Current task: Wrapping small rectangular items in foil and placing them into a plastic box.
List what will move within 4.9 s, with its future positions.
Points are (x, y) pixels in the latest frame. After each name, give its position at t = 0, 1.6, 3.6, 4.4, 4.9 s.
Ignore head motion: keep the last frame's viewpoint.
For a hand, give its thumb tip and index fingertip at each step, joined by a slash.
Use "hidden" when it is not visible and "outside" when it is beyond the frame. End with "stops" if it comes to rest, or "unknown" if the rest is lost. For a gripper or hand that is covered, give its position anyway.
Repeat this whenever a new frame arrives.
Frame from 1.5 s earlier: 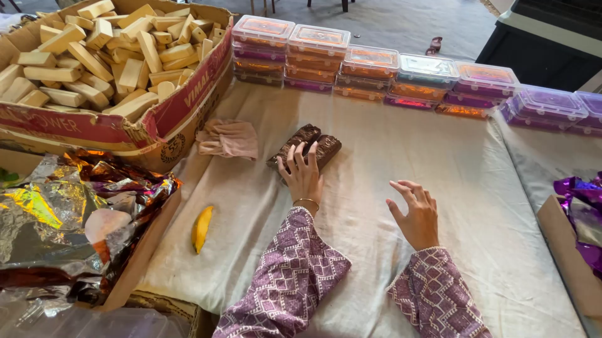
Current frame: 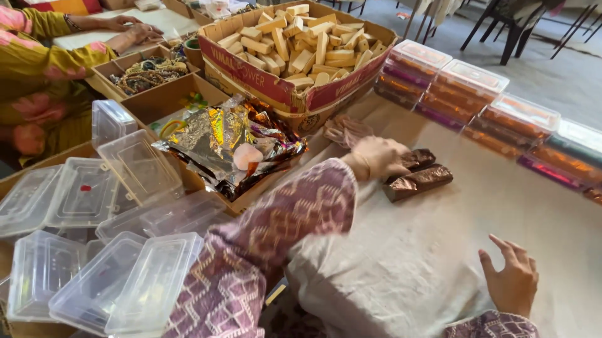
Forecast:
pink cloth: (346, 131) (466, 258) (471, 249) outside outside
clear plastic box with hinged lid: (113, 122) (113, 122) (167, 85) (490, 251) (508, 236)
left hand: (408, 175)/(397, 157) (461, 254)/(472, 231) (139, 85)/(108, 71) (467, 264)/(478, 222) (504, 211)/(492, 192)
right hand: (481, 251)/(494, 238) (499, 254)/(485, 232) (492, 255)/(502, 253) outside (597, 291)/outside

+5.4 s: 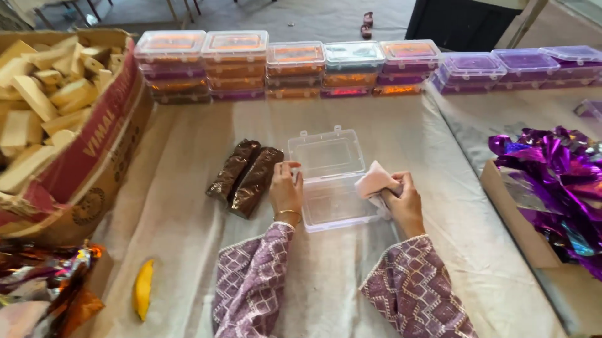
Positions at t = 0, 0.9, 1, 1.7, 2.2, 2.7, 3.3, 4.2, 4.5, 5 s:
pink cloth: (376, 182) (340, 193) (329, 197) (343, 196) (341, 188) (325, 188) (327, 194) (318, 194) (344, 194) (345, 190)
left hand: (302, 172)/(296, 165) (331, 233)/(299, 182) (332, 232)/(301, 182) (334, 228)/(309, 183) stops
right hand: (383, 188)/(394, 178) (348, 198)/(346, 189) (332, 202)/(332, 195) (346, 200)/(341, 204) (350, 193)/(347, 184) (332, 205)/(318, 200) (335, 204)/(326, 199) (332, 205)/(324, 206) (350, 201)/(346, 199) (346, 194)/(348, 186)

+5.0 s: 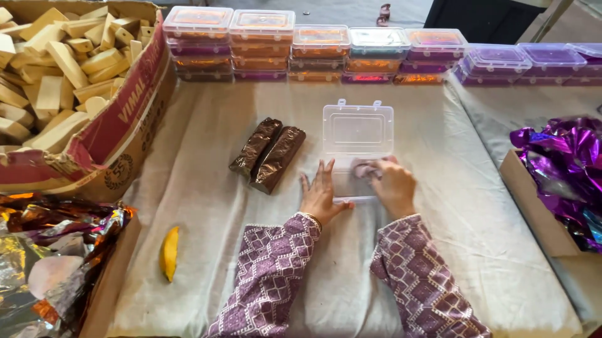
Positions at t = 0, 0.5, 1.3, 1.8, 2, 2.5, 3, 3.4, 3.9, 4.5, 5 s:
pink cloth: (367, 169) (357, 172) (345, 174) (363, 176) (346, 177) (360, 170) (339, 176) (349, 174) (359, 171) (345, 171) (350, 167)
right hand: (368, 173)/(370, 166) (367, 177)/(362, 179) (352, 179)/(347, 169) (371, 179)/(366, 184) (356, 184)/(350, 181) (366, 175)/(366, 161) (352, 191)/(343, 191) (358, 187)/(348, 181) (363, 176)/(363, 165) (354, 187)/(350, 188) (353, 184)/(345, 175)

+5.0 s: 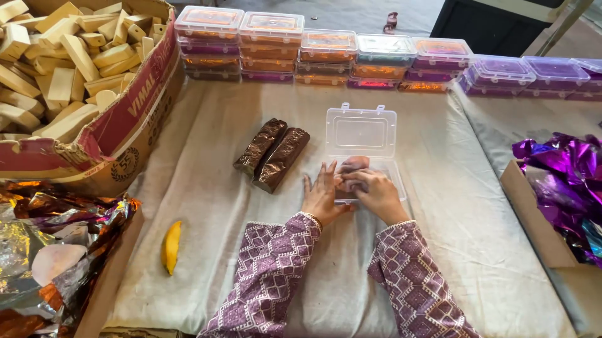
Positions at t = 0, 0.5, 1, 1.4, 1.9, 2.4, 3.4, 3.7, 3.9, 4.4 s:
pink cloth: (353, 170) (358, 172) (359, 175) (344, 175) (365, 171) (342, 187) (350, 177) (342, 192) (345, 194) (374, 176)
left hand: (354, 209)/(333, 162) (357, 209)/(333, 159) (356, 210)/(332, 160) (355, 209)/(332, 160) (356, 210)/(330, 158) (352, 211)/(341, 176) (355, 211)/(329, 160) (357, 211)/(327, 159) (357, 214)/(330, 160) (356, 212)/(332, 162)
right hand: (355, 187)/(348, 178) (363, 181)/(357, 168) (363, 191)/(360, 191) (353, 188)/(343, 186) (376, 178)/(376, 167) (351, 191)/(346, 187) (365, 181)/(363, 172) (350, 187)/(343, 179) (350, 186)/(347, 183) (365, 171)/(389, 167)

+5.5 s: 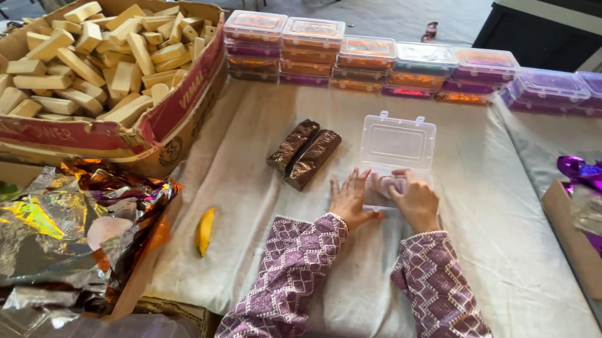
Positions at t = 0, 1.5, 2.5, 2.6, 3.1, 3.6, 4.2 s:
pink cloth: (386, 184) (380, 187) (457, 156) (480, 155) (467, 186) stops
brown foil-wrapped bar: (313, 159) (313, 159) (313, 159) (313, 159) (313, 159) (313, 159) (331, 162)
left hand: (383, 218)/(365, 167) (383, 217)/(366, 168) (385, 214)/(364, 164) (385, 214)/(365, 164) (385, 217)/(368, 160) (328, 172)/(308, 142) (333, 181)/(312, 152)
right hand: (387, 187)/(392, 178) (383, 188)/(386, 176) (462, 167)/(465, 157) (483, 168)/(490, 158) (412, 174)/(418, 161) (400, 183)/(408, 165) (400, 183)/(408, 165)

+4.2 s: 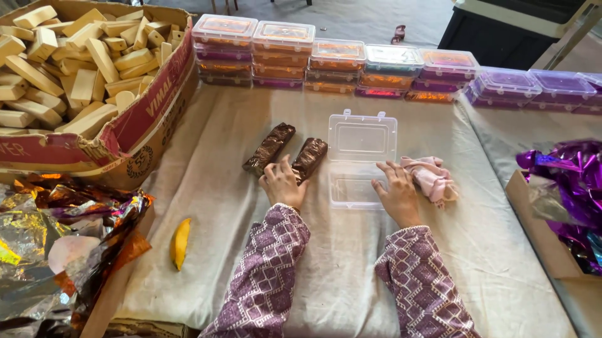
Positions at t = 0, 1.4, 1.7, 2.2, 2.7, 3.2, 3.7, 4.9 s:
brown foil-wrapped bar: (305, 164) (309, 163) (308, 162) (312, 159) (366, 177) (363, 195) stops
left hand: (308, 183)/(285, 156) (320, 177)/(288, 158) (313, 173)/(285, 158) (311, 165)/(277, 153) (356, 185)/(341, 155) (348, 204)/(353, 172) (370, 225)/(369, 188) (329, 166)/(318, 134)
right hand: (373, 181)/(379, 163) (375, 180)/(380, 161) (375, 181)/(380, 161) (374, 180)/(381, 162) (404, 161)/(393, 157) (387, 175)/(386, 163) (386, 178)/(385, 165) (380, 169)/(388, 158)

